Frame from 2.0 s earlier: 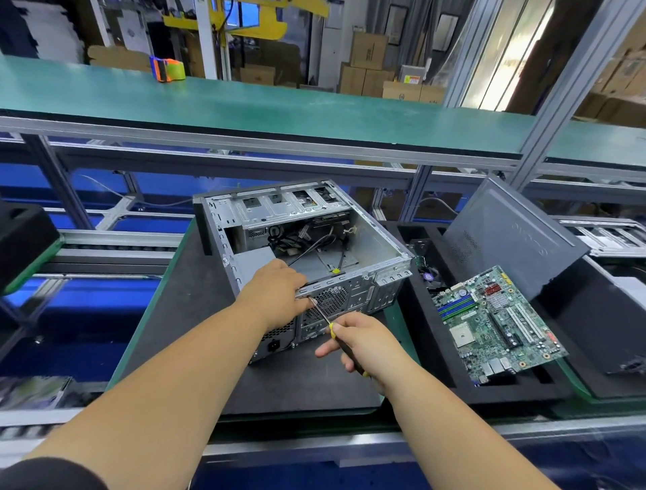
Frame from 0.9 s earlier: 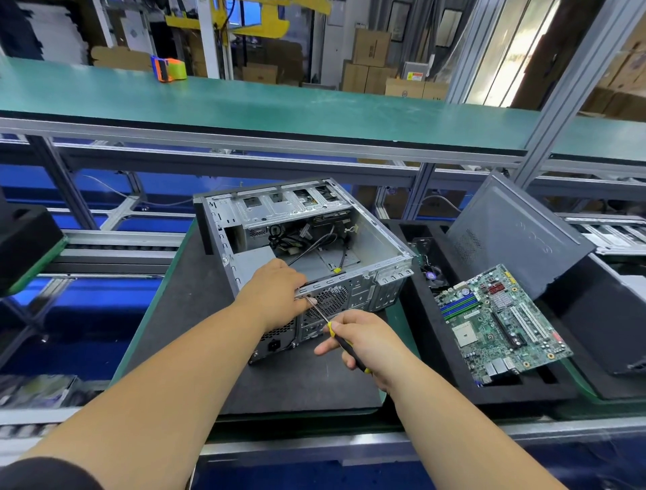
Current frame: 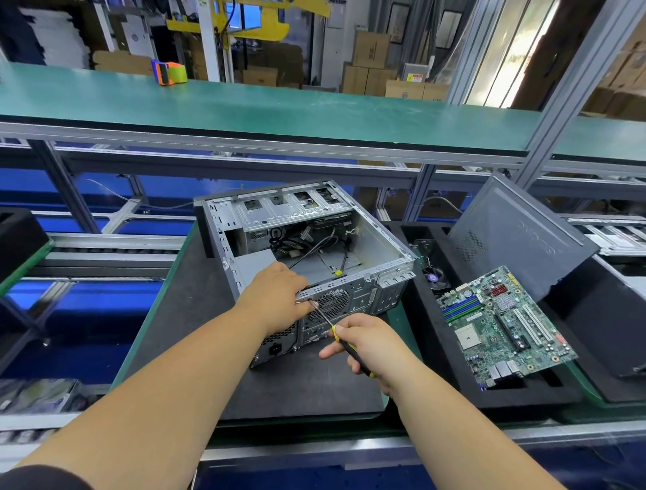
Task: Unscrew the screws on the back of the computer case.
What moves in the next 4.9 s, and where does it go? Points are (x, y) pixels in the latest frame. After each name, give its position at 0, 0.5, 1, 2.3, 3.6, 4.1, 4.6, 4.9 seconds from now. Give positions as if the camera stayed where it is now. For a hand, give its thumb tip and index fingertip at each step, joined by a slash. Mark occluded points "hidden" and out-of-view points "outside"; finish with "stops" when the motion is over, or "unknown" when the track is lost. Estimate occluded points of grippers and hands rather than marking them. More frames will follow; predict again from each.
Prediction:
yellow and black screwdriver: (341, 339) (338, 333) (338, 341) (335, 332) (340, 341) (332, 332) (340, 343) (331, 330)
right hand: (339, 328)/(331, 334) (338, 327)/(335, 332) (330, 324)/(316, 343) (322, 333)/(330, 342) (331, 327)/(324, 350) (327, 329)/(336, 340) (331, 327)/(324, 349) (330, 330)/(334, 333)

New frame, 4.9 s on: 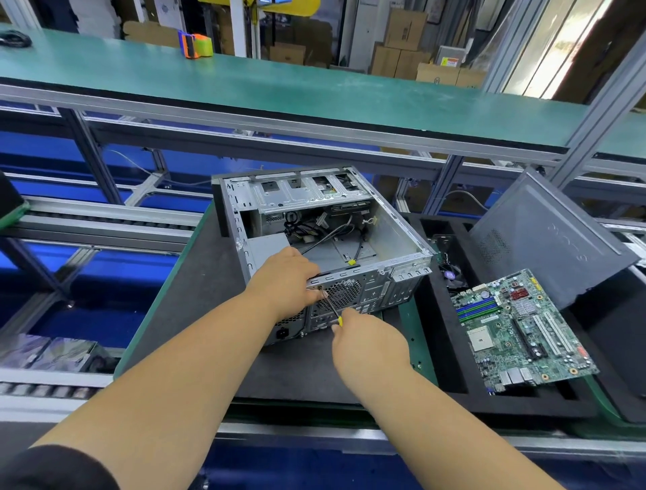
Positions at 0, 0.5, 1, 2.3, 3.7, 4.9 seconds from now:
yellow and black screwdriver: (340, 320) (350, 331) (340, 321) (347, 334) (347, 326) (345, 341)
left hand: (329, 290)/(315, 281) (328, 291)/(311, 284) (326, 292)/(310, 284) (327, 292)/(310, 284) (327, 291)/(311, 283) (324, 296)/(335, 305)
right hand: (338, 320)/(343, 324) (340, 315)/(332, 335) (338, 325)/(342, 325) (343, 318)/(331, 342) (340, 324)/(352, 344) (338, 325)/(329, 337)

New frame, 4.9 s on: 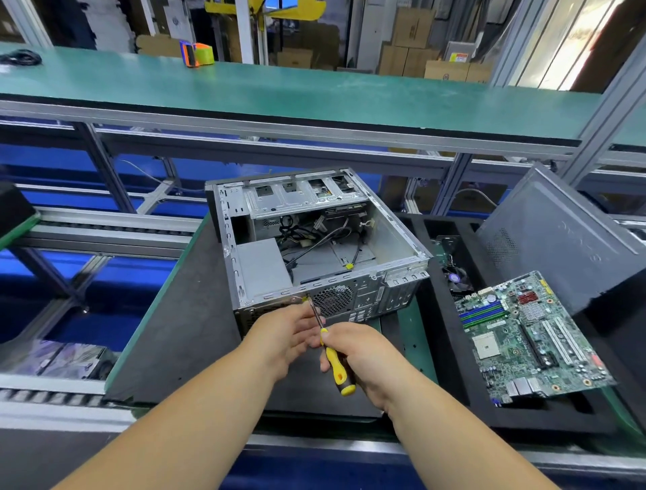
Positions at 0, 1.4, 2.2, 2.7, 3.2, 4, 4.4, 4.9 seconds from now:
yellow and black screwdriver: (330, 351) (326, 337) (329, 336) (329, 334) (331, 350) (332, 346) (332, 349) (333, 338)
left hand: (311, 303)/(322, 312) (307, 296)/(311, 269) (313, 297)/(308, 278) stops
right hand: (323, 334)/(313, 347) (320, 339)/(320, 349) (322, 337)/(324, 349) (321, 336)/(322, 345) (315, 326)/(305, 342) (326, 324)/(310, 349) (319, 330)/(315, 345) (321, 336)/(333, 331)

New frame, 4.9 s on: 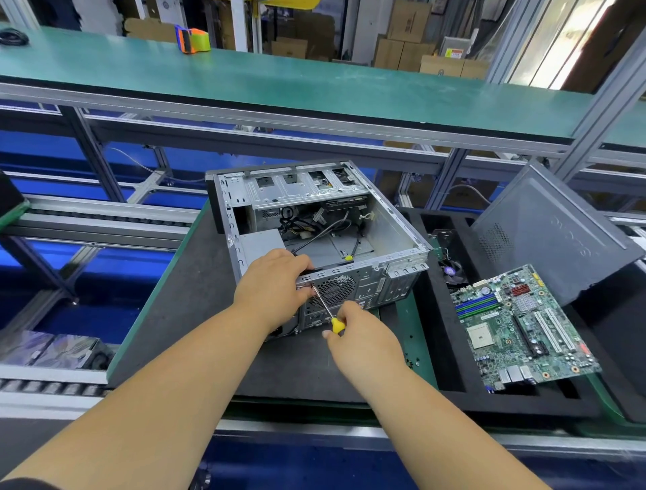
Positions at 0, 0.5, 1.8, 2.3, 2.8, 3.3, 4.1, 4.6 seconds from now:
yellow and black screwdriver: (338, 326) (336, 343) (331, 317) (332, 320) (402, 306) (454, 323) (390, 265) (371, 268)
small screw: hidden hidden hidden (315, 292) (375, 306) hidden hidden hidden
left hand: (315, 286)/(311, 269) (314, 285)/(312, 268) (311, 285)/(318, 293) (316, 287)/(320, 289) (371, 305)/(379, 313) (399, 308)/(412, 321) (325, 280)/(315, 251) (307, 278)/(306, 255)
right hand: (326, 325)/(338, 320) (321, 317)/(311, 282) (328, 316)/(312, 279) (326, 321)/(327, 309) (379, 307)/(377, 304) (433, 323)/(437, 325) (381, 277)/(372, 255) (369, 284)/(355, 261)

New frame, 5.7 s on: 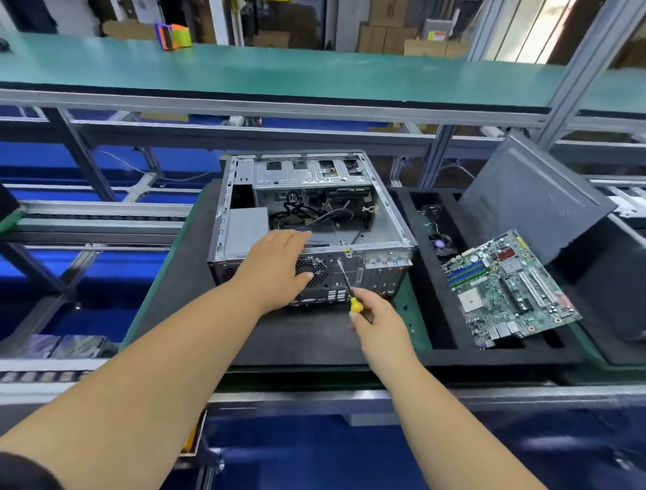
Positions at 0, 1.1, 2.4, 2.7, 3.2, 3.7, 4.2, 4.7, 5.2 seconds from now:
yellow and black screwdriver: (354, 302) (335, 318) (334, 324) (339, 317) (335, 327) (338, 315) (333, 324) (337, 318) (332, 323)
left hand: (312, 269)/(308, 226) (327, 248)/(327, 241) (327, 249)/(330, 247) stops
right hand: (354, 311)/(348, 285) (339, 317)/(333, 309) (333, 314)/(316, 316) (334, 316)/(331, 322) (333, 314)/(320, 328) (338, 312)/(347, 319) (332, 316)/(320, 331) (332, 315)/(336, 332) (336, 317)/(323, 336)

